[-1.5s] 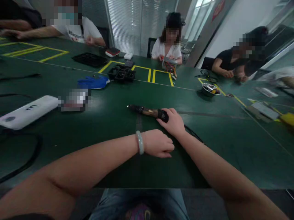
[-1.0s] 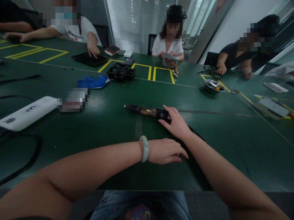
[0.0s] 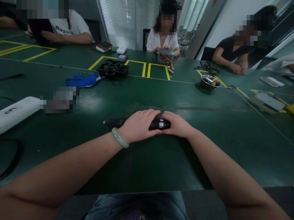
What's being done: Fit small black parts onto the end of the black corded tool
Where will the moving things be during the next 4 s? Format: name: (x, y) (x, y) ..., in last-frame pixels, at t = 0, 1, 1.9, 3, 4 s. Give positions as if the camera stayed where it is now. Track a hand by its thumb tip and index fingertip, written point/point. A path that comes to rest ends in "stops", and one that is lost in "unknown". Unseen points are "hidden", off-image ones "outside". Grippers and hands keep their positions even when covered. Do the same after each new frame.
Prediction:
black corded electric screwdriver: (137, 123) (127, 122) (128, 123) (129, 122) (129, 126)
left hand: (162, 132)/(162, 113) (148, 133)/(152, 120) (162, 130)/(160, 129) (162, 127)/(160, 130) (158, 140)/(162, 136)
right hand: (160, 133)/(158, 120) (181, 145)/(181, 140) (178, 106)/(179, 107) (168, 130)/(170, 129) (170, 143)/(172, 141)

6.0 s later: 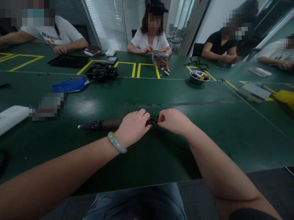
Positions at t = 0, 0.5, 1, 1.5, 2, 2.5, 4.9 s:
black corded electric screwdriver: (116, 125) (114, 123) (113, 124) (113, 123) (114, 124) (113, 124) (241, 107)
left hand: (150, 125)/(148, 121) (148, 124)/(149, 122) (147, 124)/(148, 121) (147, 123)/(147, 122) (147, 124)/(147, 123) (148, 123)/(147, 123) (154, 149)/(158, 151)
right hand: (160, 123)/(161, 124) (158, 120)/(159, 120) (156, 121)/(157, 121) (156, 122)/(157, 122) (156, 122)/(156, 124) (155, 121)/(155, 123) (256, 124)/(260, 127)

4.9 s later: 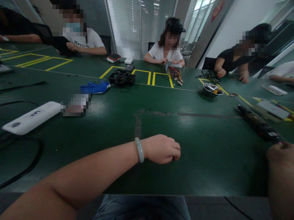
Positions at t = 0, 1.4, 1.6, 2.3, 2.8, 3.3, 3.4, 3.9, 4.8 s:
black corded electric screwdriver: (258, 125) hidden (229, 115) (148, 120) (144, 125) stops
left hand: (174, 158)/(177, 160) (175, 182)/(192, 159) (175, 182)/(192, 159) (179, 145)/(182, 140) (174, 128)/(171, 114) (171, 133)/(171, 123) (170, 133)/(170, 124) (171, 133)/(169, 126) (173, 133)/(172, 132)

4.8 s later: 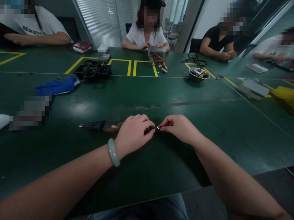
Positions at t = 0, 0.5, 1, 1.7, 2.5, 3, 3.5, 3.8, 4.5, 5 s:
left hand: (154, 130)/(154, 128) (154, 131)/(154, 130) (154, 131)/(154, 131) (155, 130)/(154, 131) (153, 134)/(156, 123) (150, 133)/(151, 122) (151, 131)/(156, 124) (153, 131)/(154, 126) stops
right hand: (162, 130)/(160, 128) (161, 131)/(160, 132) (161, 132)/(161, 133) (161, 130)/(160, 131) (164, 125)/(159, 125) (164, 124)/(159, 122) (165, 126)/(160, 119) (164, 125)/(161, 125) (162, 127)/(160, 127) (161, 128)/(159, 127)

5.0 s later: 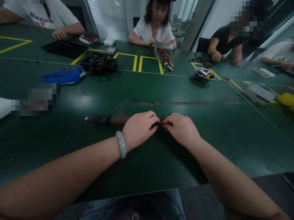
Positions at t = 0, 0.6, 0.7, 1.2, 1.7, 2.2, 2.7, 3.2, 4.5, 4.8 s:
right hand: (165, 125)/(163, 124) (164, 125)/(161, 118) (164, 126)/(160, 116) (165, 126)/(157, 113) (164, 125)/(160, 119) (166, 126)/(155, 115) (165, 124)/(159, 110) (164, 124)/(167, 123) (165, 123)/(166, 126) (165, 123)/(166, 125)

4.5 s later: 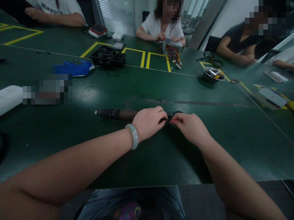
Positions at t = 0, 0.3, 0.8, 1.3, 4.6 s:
left hand: (166, 121)/(166, 119) (166, 121)/(166, 119) (166, 121)/(166, 120) (166, 121)/(167, 114) (169, 158)/(176, 153)
right hand: (173, 121)/(173, 124) (173, 121)/(173, 123) (172, 119)/(173, 121) (170, 118)/(167, 115) unknown

